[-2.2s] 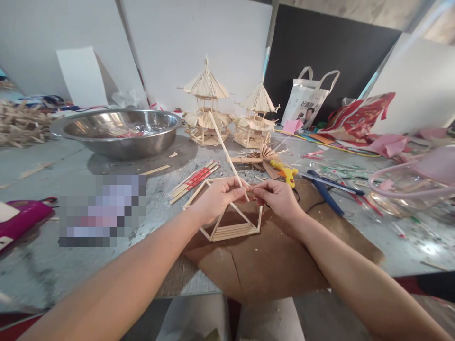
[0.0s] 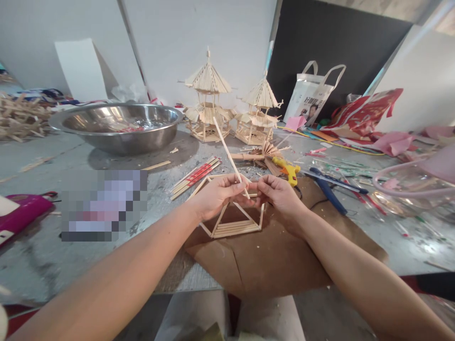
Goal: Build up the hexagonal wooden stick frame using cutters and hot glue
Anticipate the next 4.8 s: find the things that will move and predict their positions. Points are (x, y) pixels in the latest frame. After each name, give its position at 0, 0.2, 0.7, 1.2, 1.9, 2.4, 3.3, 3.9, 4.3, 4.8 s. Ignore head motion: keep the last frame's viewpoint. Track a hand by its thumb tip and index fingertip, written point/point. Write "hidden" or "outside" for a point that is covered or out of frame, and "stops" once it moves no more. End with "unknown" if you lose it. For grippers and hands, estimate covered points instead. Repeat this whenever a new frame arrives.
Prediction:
thin wooden stick: (232, 159) (230, 159) (231, 159) (232, 157) (232, 157) (261, 173) (266, 187) (250, 212) (246, 216) (247, 217)
left hand: (248, 187)/(249, 188) (246, 185)/(247, 186) (247, 186)/(247, 187) (251, 188)/(249, 191) (250, 188)/(250, 192) (232, 181)/(232, 183) (243, 205)/(238, 208) (239, 218)/(232, 222) (235, 220)/(231, 221) (235, 221)/(228, 223)
right hand: (258, 184)/(261, 190) (260, 182)/(263, 188) (257, 186)/(252, 185) (259, 186)/(257, 195) (263, 182)/(265, 181) (290, 161)/(287, 166) (290, 164)/(293, 163) (253, 214)/(254, 216) (249, 217)/(250, 218) (251, 214)/(250, 219)

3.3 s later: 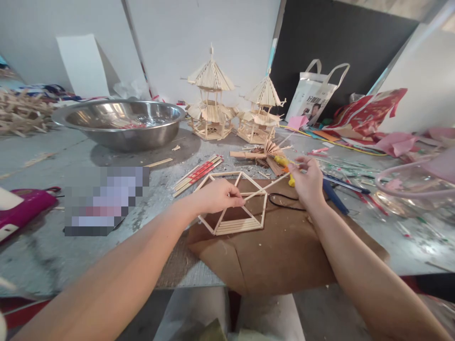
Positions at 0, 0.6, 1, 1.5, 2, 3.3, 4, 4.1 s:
thin wooden stick: (268, 186) (251, 210) (248, 214) (249, 215) (249, 216) (250, 212) (255, 195) (255, 195)
left hand: (245, 203)/(240, 206) (241, 215)/(234, 220) (236, 217)/(233, 219) (237, 218)/(230, 220) (236, 220)/(228, 222) (243, 211)/(238, 212) (248, 198)/(243, 202) (248, 198)/(243, 202)
right hand: (292, 163)/(295, 161) (255, 212)/(255, 213) (250, 214)/(251, 216) (253, 212)/(252, 217) (257, 215)/(255, 217) (255, 214)/(256, 216) (256, 200)/(255, 201) (256, 199)/(255, 200)

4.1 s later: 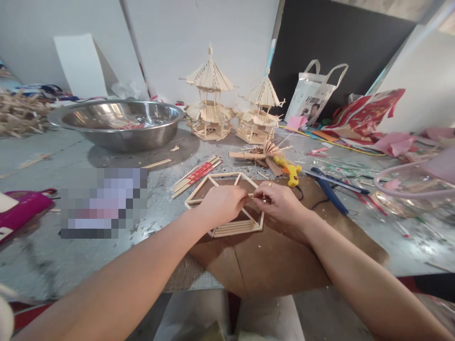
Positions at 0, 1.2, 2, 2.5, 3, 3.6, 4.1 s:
thin wooden stick: (255, 196) (260, 161) (259, 160) (259, 160) (259, 159) (260, 158) (250, 152)
blue cutters: (328, 189) (328, 189) (328, 180) (336, 172) (361, 162) (411, 131) (325, 142)
left hand: (248, 199)/(243, 203) (240, 177)/(237, 187) (238, 177)/(237, 186) (238, 177)/(236, 186) (238, 176)/(236, 185) (238, 176)/(236, 186) (233, 170)/(232, 179)
right hand: (256, 201)/(254, 201) (292, 176)/(293, 175) (317, 185)/(319, 180) (327, 179)/(330, 174) (343, 170)/(356, 162) (365, 159)/(423, 138) (309, 157)/(324, 134)

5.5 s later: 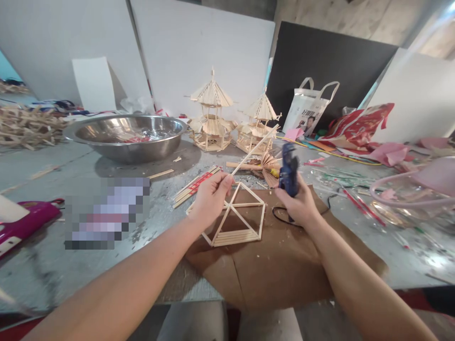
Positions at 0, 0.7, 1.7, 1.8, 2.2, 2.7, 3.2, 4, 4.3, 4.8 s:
thin wooden stick: (252, 152) (271, 169) (271, 170) (272, 170) (269, 171) (252, 172) (235, 186) (230, 187) (232, 191) (228, 185)
blue cutters: (289, 170) (260, 191) (258, 193) (258, 194) (258, 194) (261, 182) (258, 188) (266, 183) (276, 183) (276, 192)
left hand: (232, 178)/(231, 190) (245, 192)/(247, 196) (245, 193)/(241, 206) (246, 193)/(242, 206) (247, 192)/(245, 202) (239, 187)/(238, 192) (235, 189)/(230, 195) (228, 188)/(226, 194) (229, 193)/(226, 198) (225, 188)/(222, 192)
right hand: (277, 189)/(276, 182) (264, 208)/(259, 185) (264, 211)/(258, 192) (264, 212)/(259, 194) (263, 210)/(260, 198) (254, 194)/(261, 196) (254, 196)/(262, 203) (256, 187)/(266, 195) (269, 191)/(283, 186) (270, 200)/(285, 194)

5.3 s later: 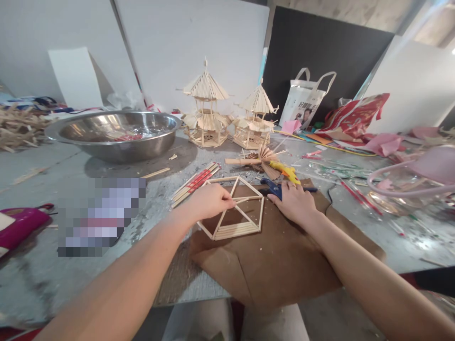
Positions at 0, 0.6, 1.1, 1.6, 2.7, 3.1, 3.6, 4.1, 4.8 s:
thin wooden stick: (239, 202) (241, 216) (240, 221) (241, 220) (239, 222) (238, 220) (236, 186) (233, 180) (241, 185)
blue cutters: (277, 189) (283, 191) (283, 191) (283, 191) (283, 191) (283, 191) (283, 193) (278, 188) (268, 180)
left hand: (235, 204)/(230, 209) (236, 220)/(227, 226) (238, 220)/(232, 225) (238, 222)/(229, 227) (237, 223)/(231, 226) (238, 223)/(232, 225) (237, 195)/(238, 197) (236, 189)/(233, 191) (244, 192)/(241, 195)
right hand: (271, 194)/(283, 187) (250, 216)/(246, 219) (250, 219)/(251, 222) (251, 213)/(250, 216) (251, 217)/(250, 220) (260, 200)/(259, 202) (275, 201)/(281, 180) unknown

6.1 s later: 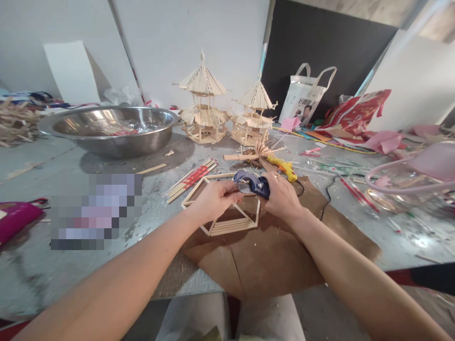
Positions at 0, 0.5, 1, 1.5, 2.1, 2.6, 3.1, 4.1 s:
thin wooden stick: (242, 189) (243, 189) (243, 189) (242, 188) (239, 188) (240, 178) (240, 184) (240, 191)
blue cutters: (257, 185) (256, 184) (256, 184) (256, 184) (264, 176) (263, 176) (260, 179) (257, 182)
left hand: (242, 195)/(239, 203) (245, 195)/(241, 205) (247, 196)/(242, 204) (246, 194)/(243, 201) (237, 190)/(244, 187) (241, 186)/(241, 178) (244, 189)/(242, 190) (248, 192)/(244, 191)
right hand: (262, 195)/(260, 181) (262, 195)/(262, 182) (262, 196)/(263, 185) (261, 194)/(263, 184) (263, 187)/(265, 171) (264, 188)/(264, 172) (263, 191)/(262, 173) (261, 193)/(261, 178)

